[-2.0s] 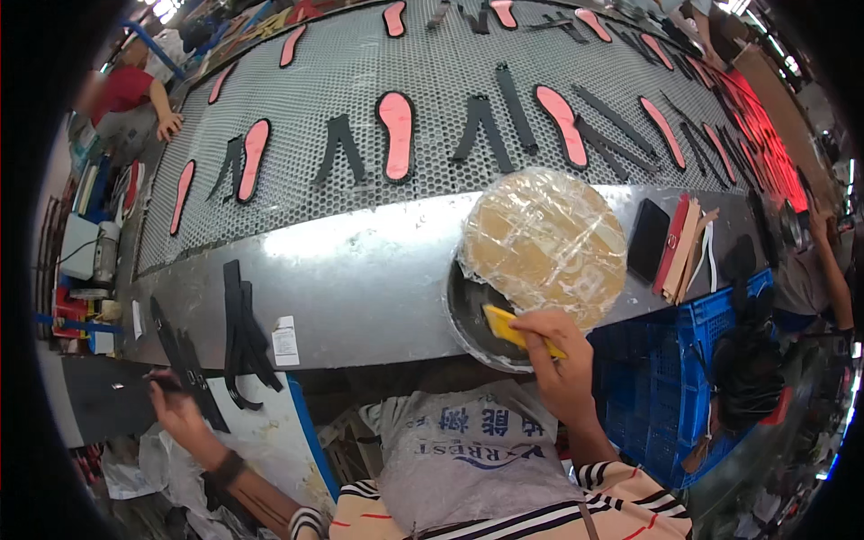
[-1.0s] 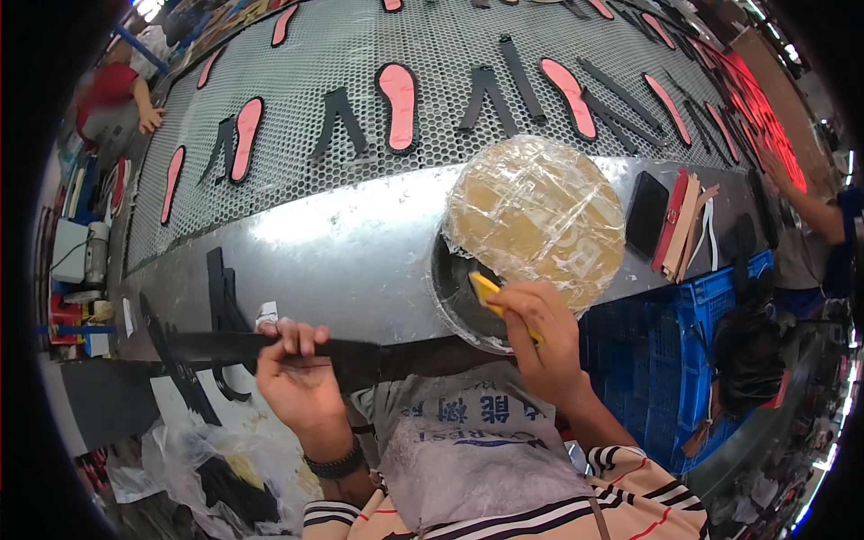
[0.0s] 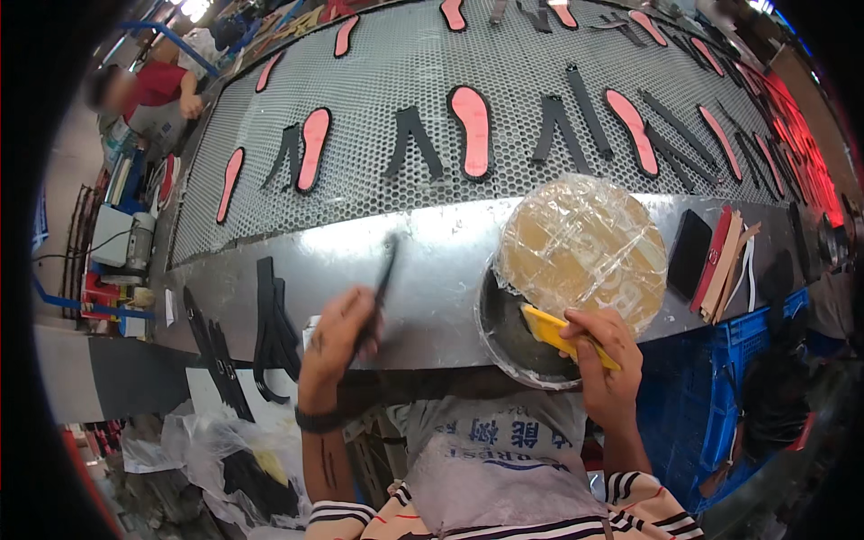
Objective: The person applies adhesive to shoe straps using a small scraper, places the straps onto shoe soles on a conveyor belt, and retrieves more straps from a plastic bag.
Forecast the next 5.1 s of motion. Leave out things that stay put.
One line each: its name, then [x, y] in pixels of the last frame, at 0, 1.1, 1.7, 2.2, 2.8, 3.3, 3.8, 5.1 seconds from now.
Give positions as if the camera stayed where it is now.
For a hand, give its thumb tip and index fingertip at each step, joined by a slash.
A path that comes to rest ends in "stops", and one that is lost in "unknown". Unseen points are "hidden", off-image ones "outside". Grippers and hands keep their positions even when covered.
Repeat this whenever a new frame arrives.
yellow glue scraper: [564, 335] [560, 330] [502, 310] [485, 357] [492, 345] [476, 340] [485, 350] [411, 340]
long black strap: [378, 294] [352, 144] stops
long black strap: [197, 327] [183, 342] [325, 320] [334, 331] [408, 375] [325, 329] [244, 178] [244, 178]
left hand: [367, 293]/[379, 310] [188, 361]/[184, 360] [357, 313]/[379, 310] [373, 321]/[373, 308] [390, 385]/[383, 413] [316, 354]/[325, 372] [212, 215]/[213, 221] [189, 345]/[195, 349]
right hand: [573, 342]/[565, 315] [591, 327]/[577, 300] [512, 341]/[500, 329] [495, 365]/[484, 355] [498, 345]/[489, 327] [490, 337]/[471, 322] [506, 346]/[489, 335] [427, 350]/[419, 335]

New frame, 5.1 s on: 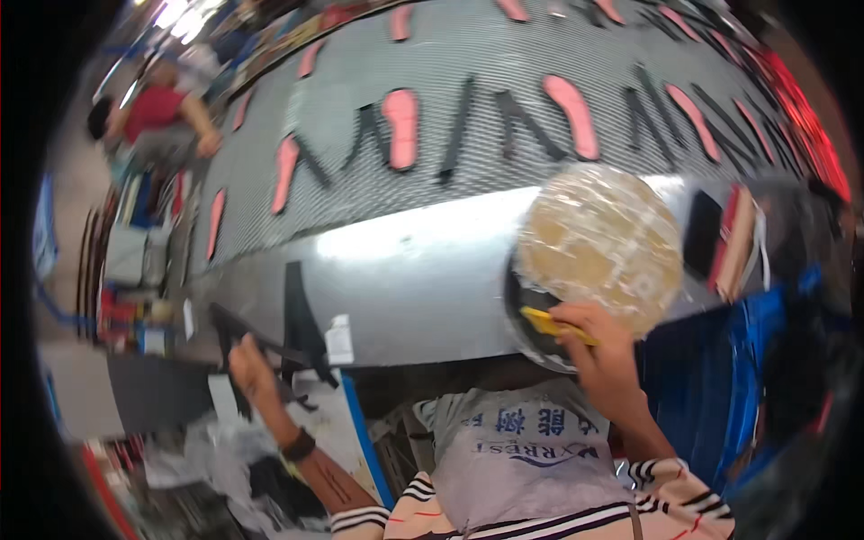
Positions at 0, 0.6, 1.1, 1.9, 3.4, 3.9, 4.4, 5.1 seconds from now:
yellow glue scraper: [553, 325] [575, 344] [579, 356] [533, 340] [460, 347] [337, 452] outside [252, 495]
black V-shaped strap: [259, 343] [480, 395] [464, 395] [375, 347] [265, 193] stops
large white plastic bag: outside outside outside outside outside outside [334, 535] outside
left hand: [246, 340]/[250, 343] [490, 378]/[507, 395] [474, 399]/[492, 407] [387, 345]/[364, 315] [195, 203]/[177, 195] [360, 531]/[343, 532] outside outside
right hand: [569, 334]/[562, 320] [579, 350]/[578, 334] [586, 362]/[585, 350] [531, 365]/[522, 352] [550, 329]/[540, 309] [478, 262]/[457, 228] [332, 417]/[297, 396] [280, 388]/[267, 363]

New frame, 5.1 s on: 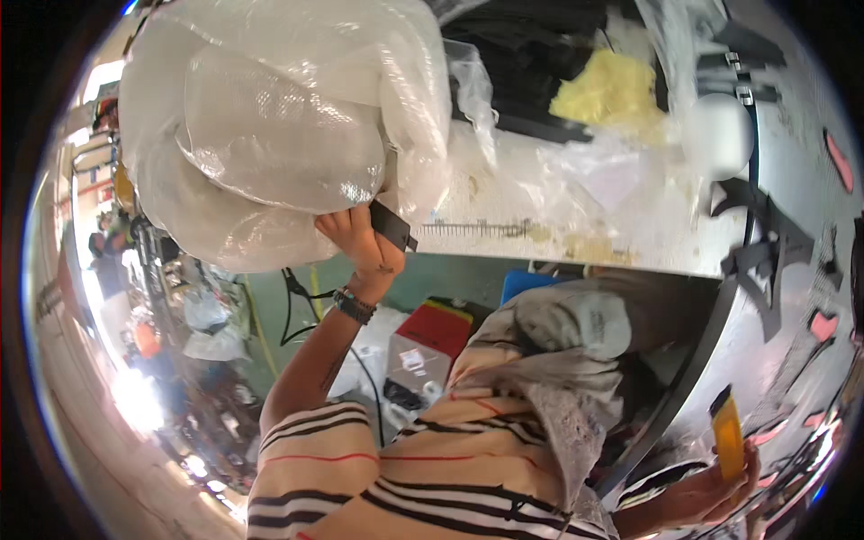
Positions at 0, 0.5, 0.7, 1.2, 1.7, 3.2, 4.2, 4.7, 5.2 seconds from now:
yellow glue scraper: [728, 435] [716, 400] [721, 403] [704, 439] [673, 520] [659, 503] stops
long black strap: [383, 220] [403, 191] [370, 202] [343, 321] hidden [328, 190] hidden hidden hidden
large white plastic bag: [283, 128] [301, 164] [279, 174] [194, 263] [340, 95] [356, 165] [230, 335] [241, 367] [309, 374]
left hand: [388, 226]/[370, 185] [410, 203]/[397, 173] [397, 228]/[391, 196] [353, 330]/[362, 321] [190, 208]/[173, 174] [332, 219]/[322, 188] [100, 390]/[97, 381] unknown
right hand: [746, 473]/[768, 449] [744, 444]/[753, 409] [743, 454]/[760, 416] [719, 479]/[734, 451] [670, 535]/[673, 539] [435, 133]/[429, 114] [396, 341]/[370, 319] [422, 349]/[401, 319] [401, 363]/[391, 336]

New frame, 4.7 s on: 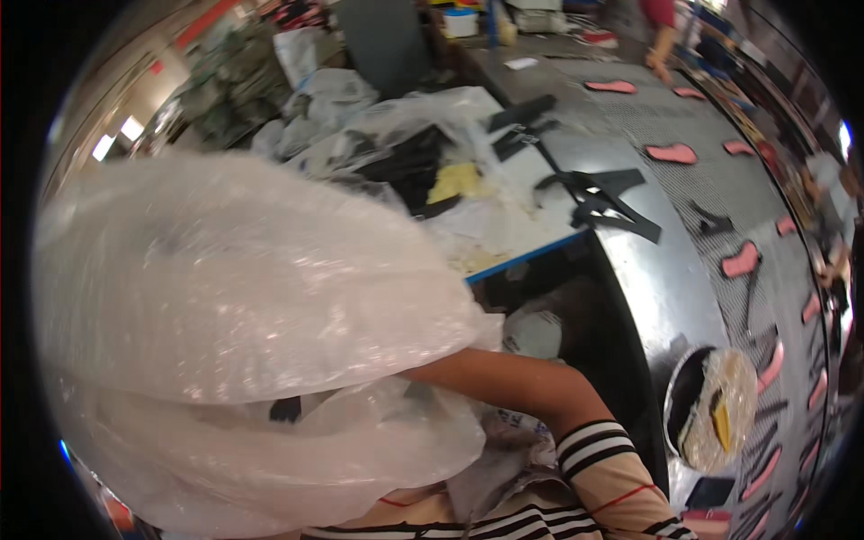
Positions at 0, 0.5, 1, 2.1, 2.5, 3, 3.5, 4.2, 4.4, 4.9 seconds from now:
long black strap: hidden [68, 309] hidden [550, 28] hidden [169, 525] [372, 284] [551, 96] [547, 104] [522, 112]
large white plastic bag: [257, 324] [300, 351] [342, 220] [647, 197] hidden outside hidden hidden hidden hidden
long black strap: hidden [285, 398] hidden [818, 109] [771, 219] [634, 134] [518, 280] [576, 285] [590, 287] [622, 290]
left hand: [235, 119]/[236, 103] [157, 245]/[158, 215] [82, 231]/[77, 174] [548, 89]/[579, 61] unknown
right hand: [387, 349]/[367, 327] [377, 386]/[364, 367] [683, 1]/outside [793, 120]/[772, 102] [761, 167]/[762, 174] [588, 130]/[582, 106] [489, 318]/[504, 301] [611, 294]/[612, 282] [644, 309]/[644, 302] [567, 353]/[569, 348]

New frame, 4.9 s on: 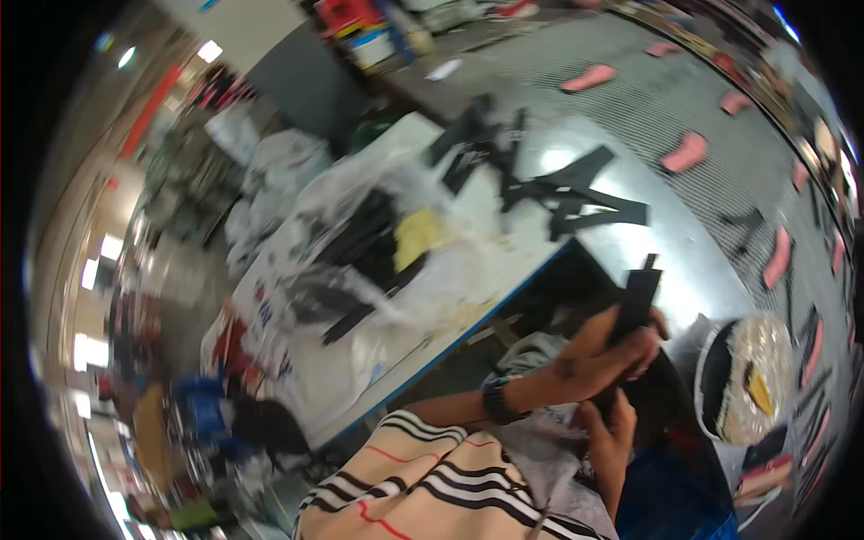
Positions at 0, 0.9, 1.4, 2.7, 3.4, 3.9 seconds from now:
yellow glue scraper: [759, 391] [759, 391] [759, 391] [721, 388] [714, 367] [710, 368]
long black strap: [626, 331] [567, 336] [594, 341] [684, 296] [673, 292] [667, 325]
left hand: [647, 333]/[661, 337] [568, 345]/[576, 357] [618, 361]/[618, 360] [653, 289]/[651, 277] [644, 291]/[641, 281] [626, 325]/[604, 339]
right hand: [582, 404]/[584, 394] [568, 395]/[559, 395] [636, 418]/[639, 414] [707, 395]/[725, 385] [700, 379]/[710, 366] [699, 373]/[709, 366]

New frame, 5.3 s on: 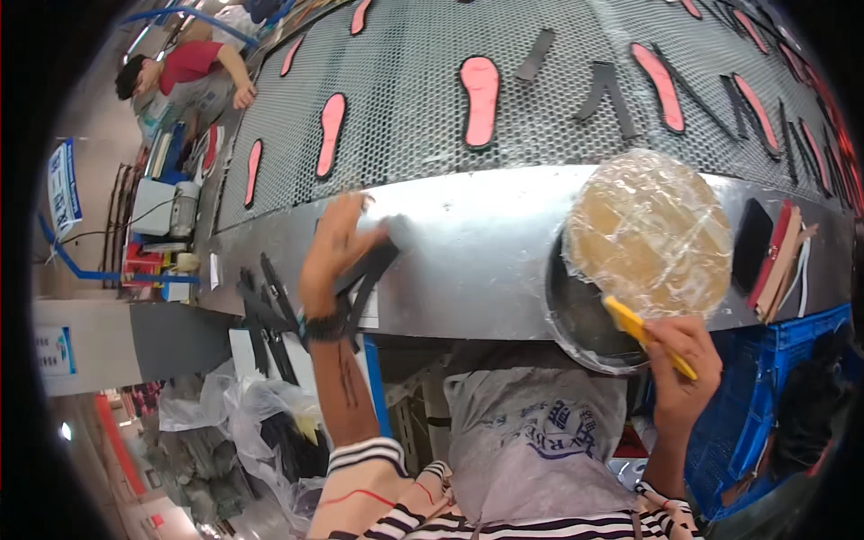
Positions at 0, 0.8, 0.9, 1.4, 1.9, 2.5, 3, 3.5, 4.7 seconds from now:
yellow glue scraper: [645, 335] [600, 329] [593, 338] [611, 355] [615, 324] [554, 356] [522, 323] [524, 349] [548, 352]
black V-shaped strap: [367, 267] [499, 404] [483, 408] [491, 394] [494, 391] [411, 341] [382, 316] [390, 275] [386, 129]
left hand: [382, 227]/[376, 199] [495, 419]/[505, 412] [520, 390]/[507, 416] [521, 384]/[515, 402] [514, 384]/[517, 391] [406, 332]/[399, 313] [372, 302]/[362, 287] [366, 263]/[373, 244] [293, 276]/[270, 272]
right hand: [648, 344]/[649, 327] [602, 339]/[599, 324] [594, 341]/[590, 326] [618, 352]/[617, 343] [610, 326]/[610, 317] [563, 364]/[558, 359] [537, 349]/[529, 340] [538, 359]/[528, 354] [590, 352]/[577, 334]

